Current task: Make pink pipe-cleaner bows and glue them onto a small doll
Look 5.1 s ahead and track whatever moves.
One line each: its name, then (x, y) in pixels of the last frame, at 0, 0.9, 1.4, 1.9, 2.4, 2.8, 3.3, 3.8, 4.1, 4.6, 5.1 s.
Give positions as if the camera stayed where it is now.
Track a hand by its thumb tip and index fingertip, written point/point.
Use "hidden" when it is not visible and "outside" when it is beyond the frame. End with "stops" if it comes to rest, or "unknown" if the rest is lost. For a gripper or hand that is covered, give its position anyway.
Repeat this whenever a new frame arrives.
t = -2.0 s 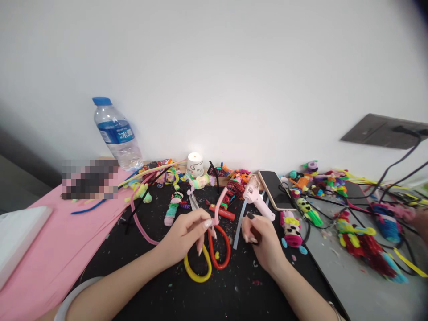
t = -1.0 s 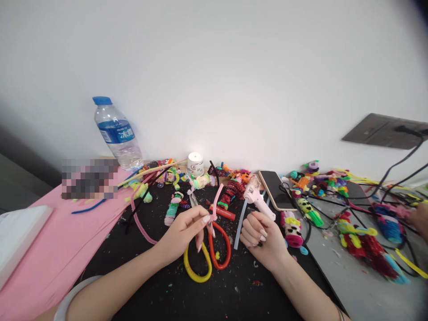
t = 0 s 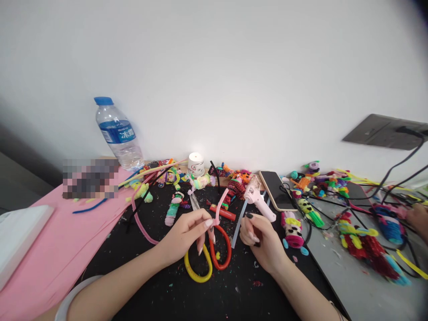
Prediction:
pink pipe-cleaner bow: (217, 219) (221, 237) (221, 229) (220, 229) (223, 224) (225, 222) (225, 221) (224, 220) (225, 221) (221, 215) (201, 199)
left hand: (212, 220)/(214, 230) (218, 233)/(213, 249) (217, 230)/(218, 228) (217, 230)/(216, 225) (205, 211)/(213, 208) (208, 210)/(203, 213) (213, 217)/(200, 217) (201, 203)/(199, 212) (200, 204)/(193, 212) (204, 204)/(195, 205) (191, 194)/(190, 214)
right hand: (248, 215)/(254, 237) (231, 233)/(223, 232) (233, 229)/(226, 230) (232, 229)/(223, 230) (234, 226)/(227, 226) (235, 226)/(229, 226) (236, 226)/(229, 226) (236, 225)/(230, 225) (236, 226)/(230, 227) (233, 220)/(226, 219) (212, 201)/(206, 203)

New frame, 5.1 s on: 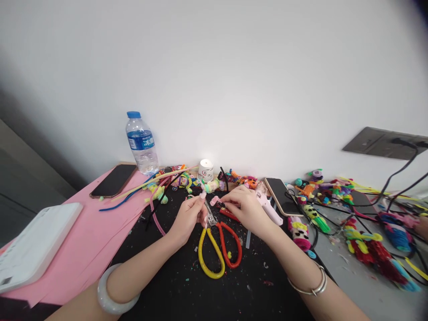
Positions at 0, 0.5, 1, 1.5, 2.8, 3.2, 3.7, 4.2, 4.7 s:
pink pipe-cleaner bow: (215, 201) (212, 195) (206, 190) (199, 179) (207, 188) (212, 195) (216, 206) (217, 208) (216, 211)
scissors with red and yellow handles: (217, 236) (217, 236) (211, 232) (224, 216) (247, 210) (244, 223) (241, 225) stops
left hand: (206, 195)/(205, 213) (211, 199)/(210, 196) (203, 191)/(202, 189) (197, 186)/(193, 182) (206, 195)/(202, 193) (212, 200)/(209, 199) (218, 208)/(215, 208) stops
right hand: (224, 203)/(219, 204) (225, 194)/(220, 188) (223, 244)/(214, 225) (236, 229)/(229, 214) (242, 217)/(252, 214) (244, 229)/(253, 226) (238, 234)/(250, 230) (238, 233)/(252, 232) (239, 229)/(249, 238)

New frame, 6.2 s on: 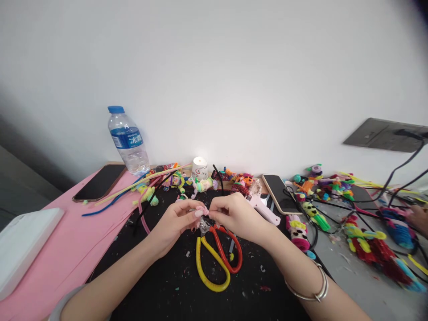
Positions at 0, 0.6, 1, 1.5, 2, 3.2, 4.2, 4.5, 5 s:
pink pipe-cleaner bow: (204, 211) (209, 219) (213, 216) (208, 219) (210, 219) (205, 216) (213, 207) (214, 214) (224, 195)
left hand: (203, 210)/(205, 210) (209, 223)/(212, 223) (201, 208)/(198, 224) (206, 216)/(202, 233) (209, 220)/(207, 234) (203, 216)/(199, 233) (188, 203)/(178, 193) (186, 206)/(183, 193) (178, 200)/(178, 185)
right hand: (210, 212)/(214, 221) (213, 219)/(220, 225) (216, 216)/(223, 223) (214, 221)/(210, 229) (221, 219)/(212, 224) (216, 218)/(212, 228) (221, 207)/(218, 212) (221, 211)/(213, 215) (233, 195)/(226, 198)

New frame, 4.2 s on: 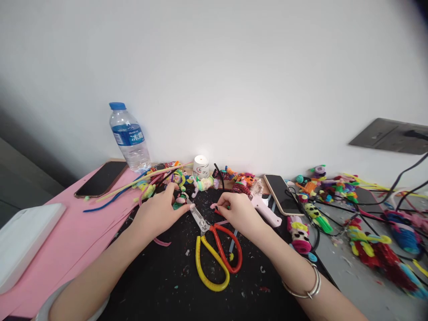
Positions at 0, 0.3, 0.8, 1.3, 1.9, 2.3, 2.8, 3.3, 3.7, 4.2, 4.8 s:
pink pipe-cleaner bow: (213, 206) (215, 214) (224, 194) (219, 212) (217, 212) (214, 214) (218, 211) (220, 221) stops
small pink and green pipe-cleaner doll: (179, 202) (180, 201) (176, 197) (187, 198) (191, 200) (193, 203) (194, 207) (194, 210) (197, 213) (195, 213) (202, 215)
pale pink hot glue gun: (261, 204) (261, 204) (261, 204) (261, 204) (261, 204) (261, 204) (261, 204) (261, 204) (258, 201) (269, 194) (257, 216)
left hand: (189, 202)/(179, 191) (186, 204)/(183, 192) (178, 199)/(179, 183) (192, 199)/(187, 185) (197, 201)/(195, 196) (200, 203)/(197, 196) (200, 206)/(197, 201) (200, 207)/(195, 203) (204, 214)/(204, 204) (194, 217)/(202, 201) (203, 210)/(211, 211)
right hand: (222, 206)/(219, 211) (222, 210)/(214, 215) (234, 194)/(227, 197) (225, 208)/(217, 214) (225, 214)/(205, 215) (220, 210)/(203, 207) (226, 213)/(214, 208) (233, 192)/(228, 190) (263, 211)/(266, 196) (271, 207)/(278, 191) (255, 225)/(245, 227)

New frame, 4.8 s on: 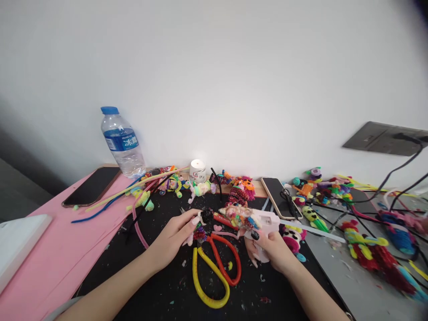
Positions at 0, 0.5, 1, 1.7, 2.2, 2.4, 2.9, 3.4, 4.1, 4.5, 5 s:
pink pipe-cleaner bow: (217, 227) (217, 227) (217, 227) (217, 227) (217, 227) (217, 227) (217, 227) (218, 227) (217, 214) (215, 215) (214, 216)
small pink and green pipe-cleaner doll: (199, 223) (201, 224) (201, 224) (193, 219) (190, 214) (186, 214) (190, 215) (191, 214) (198, 222) stops
pale pink hot glue gun: (255, 224) (252, 227) (252, 227) (258, 216) (263, 201) (259, 205) (264, 207) stops
left hand: (200, 218)/(208, 217) (202, 221)/(211, 220) (202, 221)/(211, 221) (194, 217)/(202, 211) (186, 212)/(196, 206) (182, 210)/(190, 203) (188, 213)/(197, 206) (189, 211)/(197, 207) (198, 218)/(207, 217) (201, 221)/(209, 220) (202, 221)/(210, 220)
right hand: (253, 233)/(243, 234) (248, 234)/(241, 241) (249, 234)/(241, 242) (250, 224)/(247, 216) (265, 213)/(269, 199) (266, 217)/(273, 199) (230, 223)/(229, 227) (223, 222)/(226, 228) (224, 212)/(223, 220) (222, 214)/(221, 221) (219, 216)/(223, 225)

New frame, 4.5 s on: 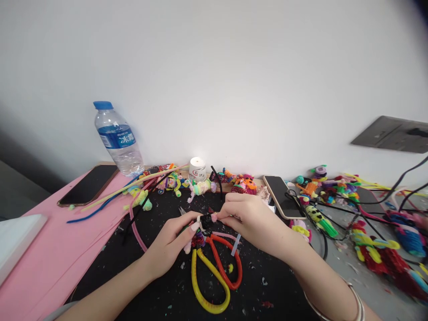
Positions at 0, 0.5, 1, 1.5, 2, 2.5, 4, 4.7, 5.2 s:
left hand: (200, 223)/(209, 221) (201, 223)/(210, 221) (201, 223)/(213, 221) (197, 216)/(205, 212) (198, 220)/(205, 211) (197, 219)/(206, 211) (200, 226)/(211, 214) stops
right hand: (222, 215)/(222, 223) (219, 218)/(224, 227) (219, 218)/(221, 227) (219, 212)/(210, 211) (219, 209)/(210, 217) (214, 209)/(209, 219) (218, 213)/(216, 227) (219, 212)/(220, 233) (220, 213)/(218, 233)

